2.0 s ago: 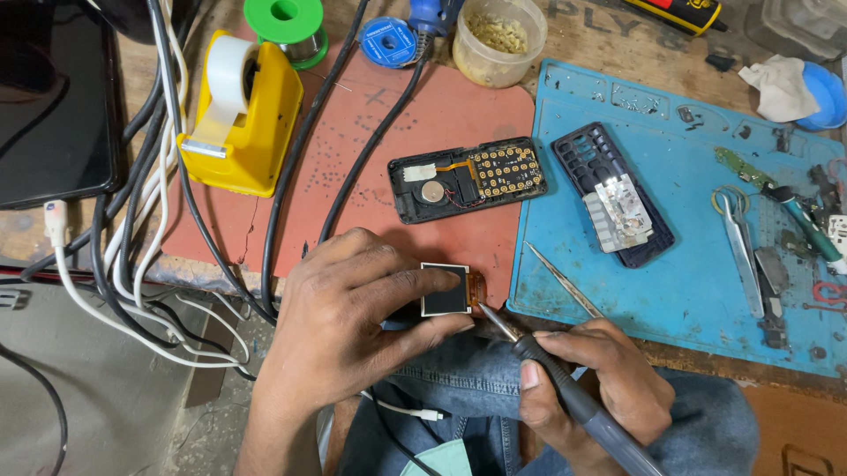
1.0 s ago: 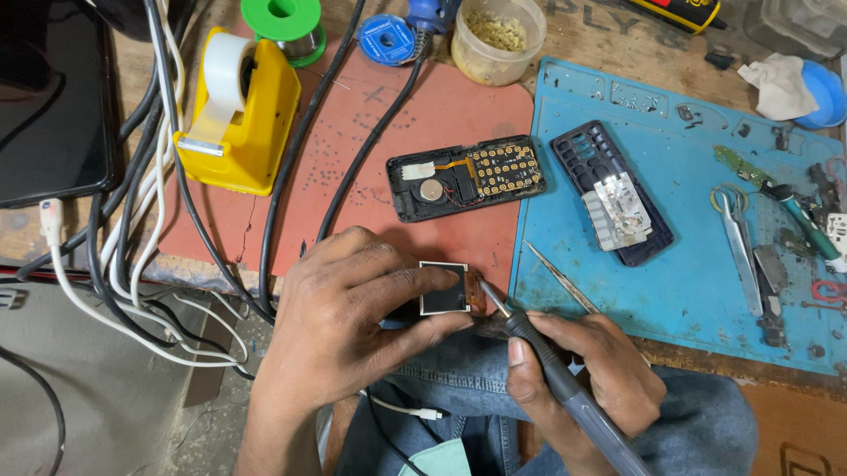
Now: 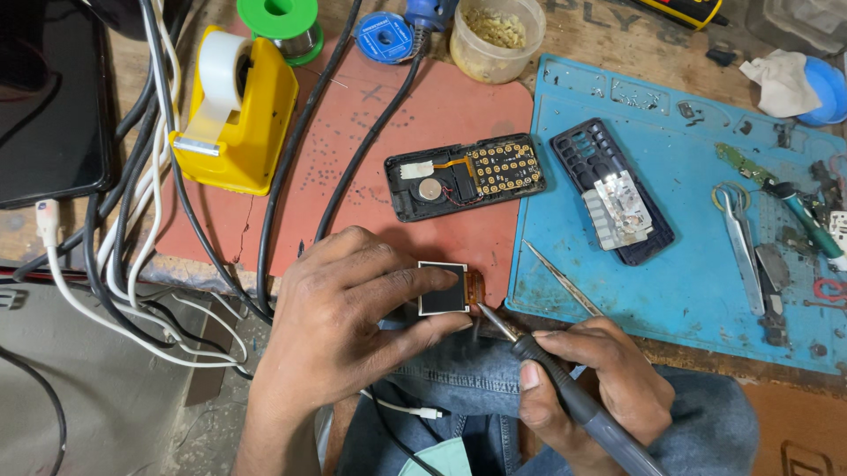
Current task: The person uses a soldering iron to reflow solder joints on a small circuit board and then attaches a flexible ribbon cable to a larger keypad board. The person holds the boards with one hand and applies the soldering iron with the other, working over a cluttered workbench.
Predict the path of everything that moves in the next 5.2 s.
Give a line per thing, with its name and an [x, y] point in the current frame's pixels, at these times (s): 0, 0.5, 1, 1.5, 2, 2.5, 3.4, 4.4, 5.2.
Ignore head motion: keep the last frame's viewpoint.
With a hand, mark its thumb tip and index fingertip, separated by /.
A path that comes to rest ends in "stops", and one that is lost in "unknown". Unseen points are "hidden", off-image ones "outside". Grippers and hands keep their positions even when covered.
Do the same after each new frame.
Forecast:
grey-handled soldering iron: [582, 407] [578, 403] [570, 396] [570, 392] [576, 400] [578, 404] [581, 407] [570, 394] [579, 405]
right hand: [522, 369]/[549, 333] [518, 351]/[548, 320] [516, 341]/[544, 312] [515, 337]/[542, 309] [518, 350]/[547, 320] [521, 356]/[549, 323] [522, 365]/[548, 332] [514, 338]/[541, 310] [522, 360]/[547, 328]

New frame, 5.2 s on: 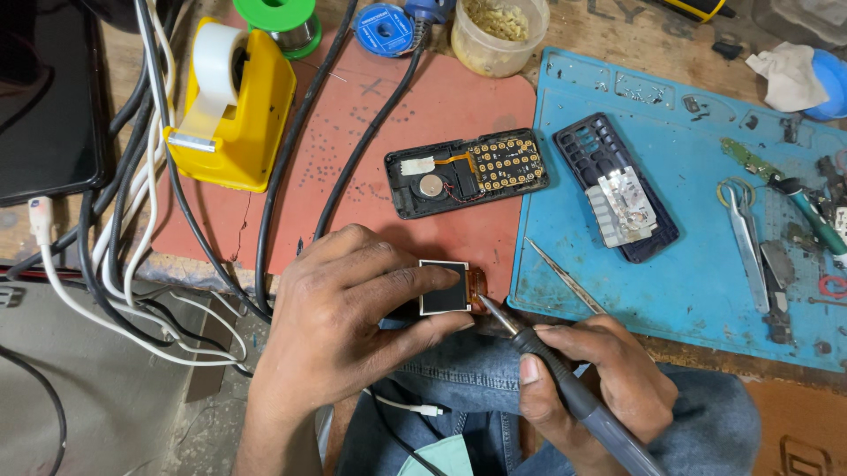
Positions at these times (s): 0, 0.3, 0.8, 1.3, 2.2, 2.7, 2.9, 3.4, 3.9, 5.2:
right hand: [523, 358]/[549, 325] [523, 365]/[551, 331] [524, 353]/[549, 320] [517, 341]/[544, 311] [517, 343]/[544, 312] [521, 352]/[549, 322] [523, 356]/[549, 326] [523, 363]/[552, 329] [519, 344]/[547, 315] [523, 352]/[550, 322]

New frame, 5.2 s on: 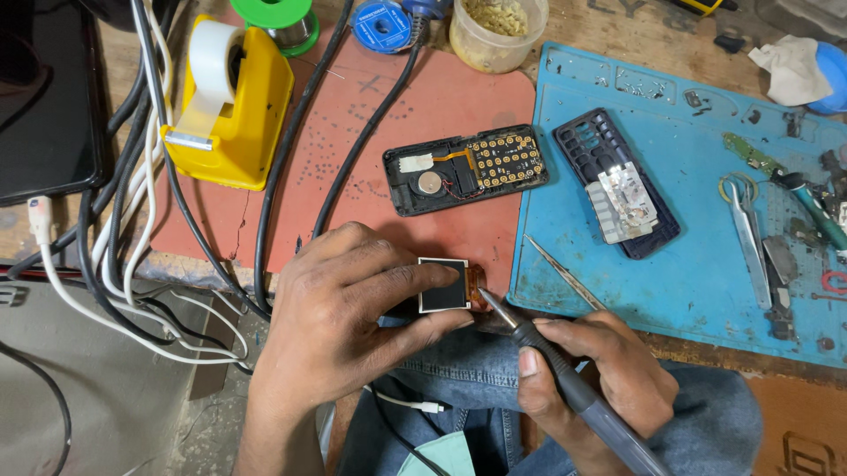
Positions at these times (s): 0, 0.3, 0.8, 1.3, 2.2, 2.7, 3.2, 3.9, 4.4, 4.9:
grey-handled soldering iron: [580, 398] [583, 402] [584, 403] [575, 392] [590, 382] [590, 399] [578, 395] [587, 408] [629, 400] [621, 403]
small LCD screen with orange ribbon cable: [443, 284] [442, 284] [442, 285] [442, 285] [467, 284] [445, 296] [444, 298] [440, 296] [424, 271] [414, 186]
left hand: [460, 328]/[446, 274] [461, 325]/[446, 274] [459, 328]/[444, 272] [461, 329]/[443, 274] [435, 309]/[446, 276] [426, 336]/[435, 316] [415, 335]/[431, 315] [404, 340]/[423, 311] [404, 308]/[402, 288] [405, 214]/[383, 196]
right hand: [523, 350]/[550, 319] [522, 360]/[550, 326] [521, 360]/[551, 326] [520, 342]/[545, 311] [544, 332]/[574, 302] [539, 347]/[561, 318] [524, 342]/[549, 314] [527, 355]/[551, 327] [591, 361]/[612, 324] [573, 357]/[609, 314]

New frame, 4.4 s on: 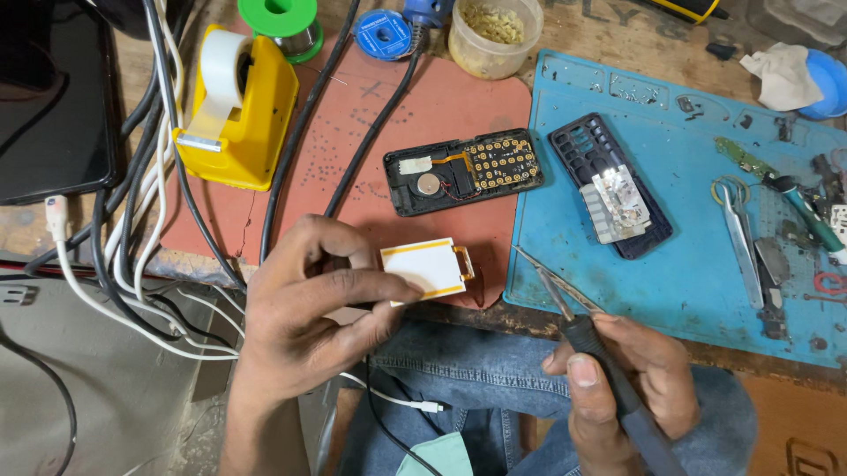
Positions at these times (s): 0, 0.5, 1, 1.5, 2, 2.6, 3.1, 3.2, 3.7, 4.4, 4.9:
grey-handled soldering iron: [622, 397] [615, 400] [610, 396] [608, 395] [611, 393] [608, 395] [624, 399] [638, 405] [627, 356] [584, 276] [554, 255]
small LCD screen with orange ribbon cable: [422, 270] [415, 189] [403, 153] [422, 155] [440, 154] [462, 167] [453, 172] [448, 174] [434, 216] [424, 227] [436, 224]
opened black phone with keypad board: [462, 172] [462, 172] [462, 172] [462, 172] [462, 172] [462, 172] [478, 162] [474, 163] [468, 209] [465, 220] [466, 219]
left hand: [403, 305]/[401, 285] [404, 215]/[383, 198] [403, 170]/[386, 137] [407, 170]/[420, 112] [446, 201]/[438, 112] [457, 206]/[457, 128] [468, 215]/[465, 128] [465, 216]/[457, 126] [446, 265]/[447, 182] [442, 261]/[441, 197] [453, 257]/[445, 198]
right hand: [585, 359]/[606, 323] [567, 355]/[603, 313] [563, 348]/[594, 309] [560, 345]/[592, 313] [560, 343]/[591, 311] [559, 342]/[590, 313] [575, 351]/[606, 314] [591, 353]/[624, 325] [587, 293]/[620, 280] [532, 244]/[585, 190] [506, 262]/[547, 168]

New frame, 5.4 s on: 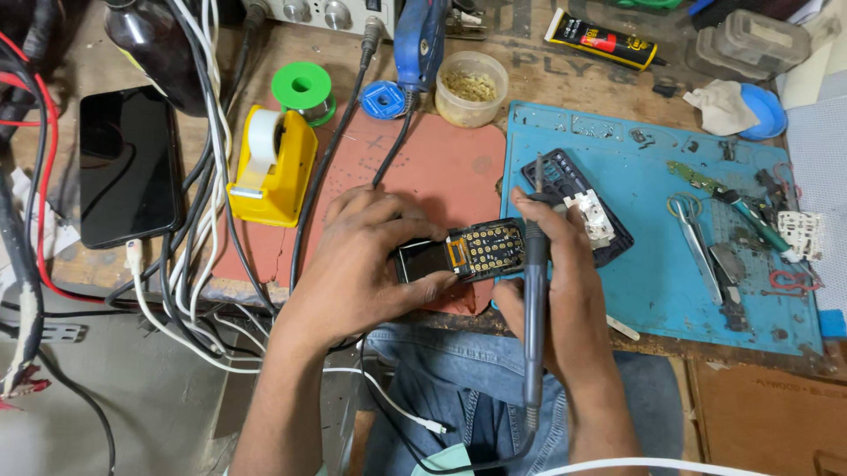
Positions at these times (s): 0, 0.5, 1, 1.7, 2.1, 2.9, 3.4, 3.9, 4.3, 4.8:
grey-handled soldering iron: [536, 278] [537, 280] [532, 330] [549, 339] [560, 290] [610, 324] [593, 312] [579, 313] [575, 310] [573, 303]
small LCD screen with orange ribbon cable: [423, 260] [436, 259] [462, 279] [481, 285] [481, 249] [481, 249] [447, 257] stops
opened black phone with keypad board: [459, 257] [472, 252] [493, 282] [514, 286] [515, 248] [484, 244] [481, 251] [478, 252] [478, 249] [473, 244]
left hand: [445, 289]/[434, 238] [455, 288]/[445, 233] [467, 308]/[459, 252] [483, 316]/[477, 265] [439, 212]/[434, 205] [449, 292]/[437, 208] [447, 286]/[436, 237] [449, 288]/[443, 242] [453, 286]/[450, 238] [445, 284]/[446, 237]
right hand: [505, 279]/[526, 204] [504, 287]/[524, 210] [500, 338]/[524, 262] [517, 334]/[545, 270] [521, 295]/[552, 218] [574, 276]/[599, 244] [554, 263]/[579, 233] [538, 263]/[562, 235] stops

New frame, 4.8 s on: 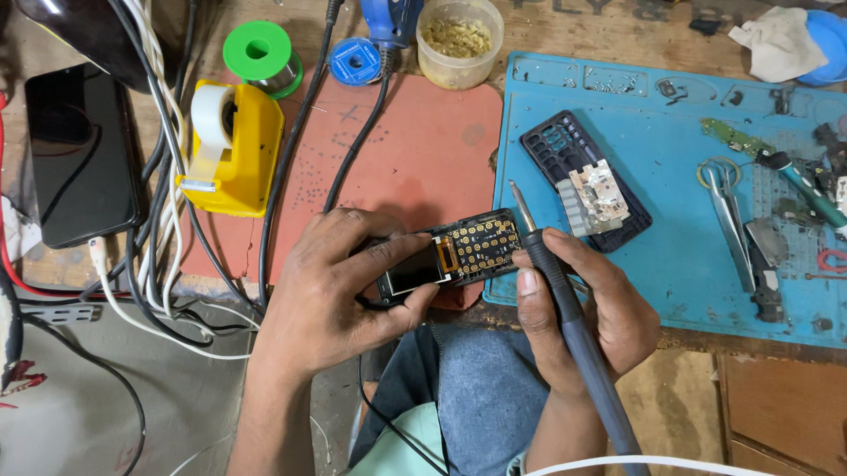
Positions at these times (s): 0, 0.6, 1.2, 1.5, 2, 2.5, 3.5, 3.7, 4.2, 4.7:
grey-handled soldering iron: [576, 328] [572, 324] [572, 326] [572, 326] [599, 339] [580, 347] [562, 362] stops
left hand: [422, 297]/[419, 243] [417, 280]/[404, 240] [425, 292]/[410, 264] [426, 296]/[414, 267] [421, 291]/[409, 262] [417, 291]/[404, 265] [421, 298]/[407, 269] stops
right hand: [532, 272]/[560, 234] [529, 268]/[558, 236] [531, 268]/[560, 233] [530, 269]/[558, 235] [536, 306]/[565, 254] [512, 313]/[537, 276] [496, 323]/[515, 293] [491, 319]/[513, 290] stops

